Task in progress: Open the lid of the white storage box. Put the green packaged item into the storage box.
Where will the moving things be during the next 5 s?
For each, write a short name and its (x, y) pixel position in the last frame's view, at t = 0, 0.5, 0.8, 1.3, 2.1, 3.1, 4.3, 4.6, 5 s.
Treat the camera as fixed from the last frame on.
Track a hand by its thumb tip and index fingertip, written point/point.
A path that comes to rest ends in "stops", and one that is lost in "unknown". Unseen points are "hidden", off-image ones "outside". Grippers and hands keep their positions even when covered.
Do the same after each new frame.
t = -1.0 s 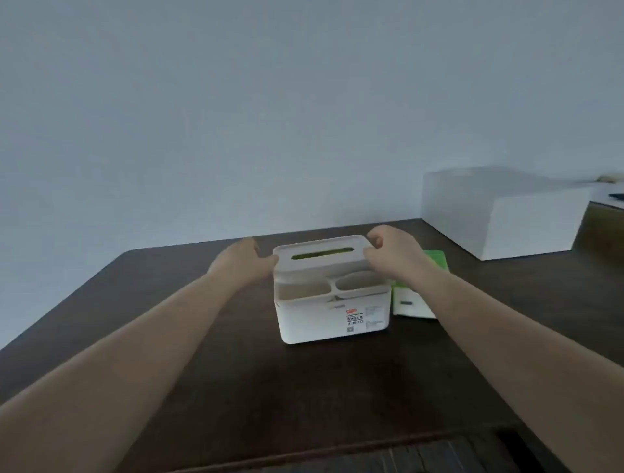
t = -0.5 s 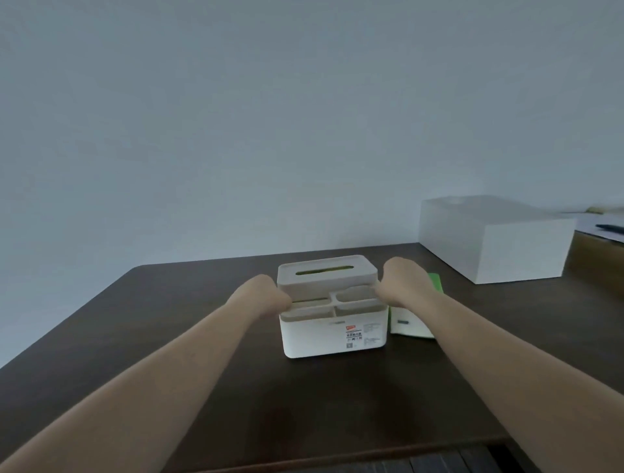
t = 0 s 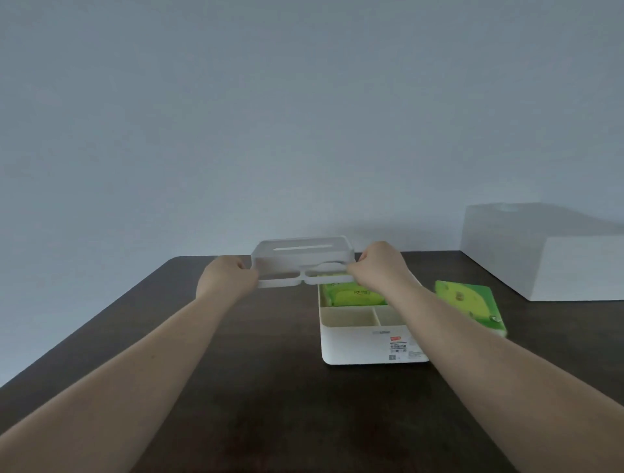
white slotted box lid: (303, 261) (237, 299) (238, 311) (250, 309) (250, 309) (250, 309) (246, 310) (237, 310) (237, 310)
green tissue pack: (353, 295) (353, 295) (353, 295) (353, 295) (372, 285) (321, 254) (319, 266) stops
green tissue pack: (470, 308) (470, 308) (470, 308) (470, 308) (466, 319) (381, 258) (376, 287) stops
left hand: (247, 270)/(240, 282) (187, 319)/(182, 330) (196, 324)/(187, 339) (231, 295)/(227, 305) (337, 273)/(317, 288) (292, 252)/(293, 257) (209, 312)/(208, 310) (197, 320)/(187, 338) (195, 323)/(192, 332)
right hand: (355, 267)/(362, 275) (289, 291)/(285, 290) (289, 312)/(284, 312) (313, 263)/(313, 269) (421, 310)/(453, 277) (386, 280)/(354, 236) (294, 268)/(293, 272) (293, 321)/(290, 313) (289, 322)/(293, 303)

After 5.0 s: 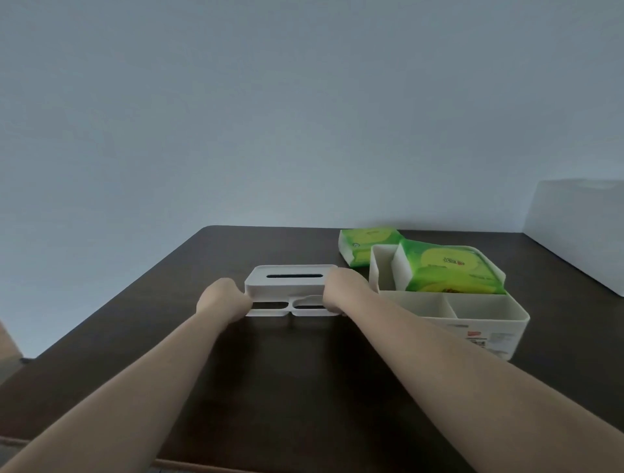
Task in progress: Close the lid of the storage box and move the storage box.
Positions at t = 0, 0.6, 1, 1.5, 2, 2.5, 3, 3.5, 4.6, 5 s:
white slotted box lid: (292, 289) (375, 202) (491, 248) (499, 282) (488, 281) (489, 282) (487, 286) (464, 277) (486, 286) (515, 270)
white storage box: (447, 311) (447, 311) (447, 311) (447, 311) (447, 311) (447, 311) (447, 311) (447, 311) (446, 330) (470, 317)
left hand: (237, 296)/(234, 306) (287, 216)/(285, 226) (380, 247)/(377, 256) (384, 277)/(378, 288) (379, 282)/(372, 292) (379, 280)/(371, 298) (375, 285)/(371, 305) (382, 249)/(392, 247) (374, 304)/(376, 323) (400, 289)/(410, 304)
right hand: (339, 303)/(340, 282) (417, 215)/(407, 209) (528, 269)/(507, 263) (546, 300)/(510, 277) (535, 297)/(501, 277) (532, 299)/(494, 284) (528, 307)/(495, 297) (472, 261)/(474, 275) (521, 315)/(508, 325) (549, 305)/(541, 312)

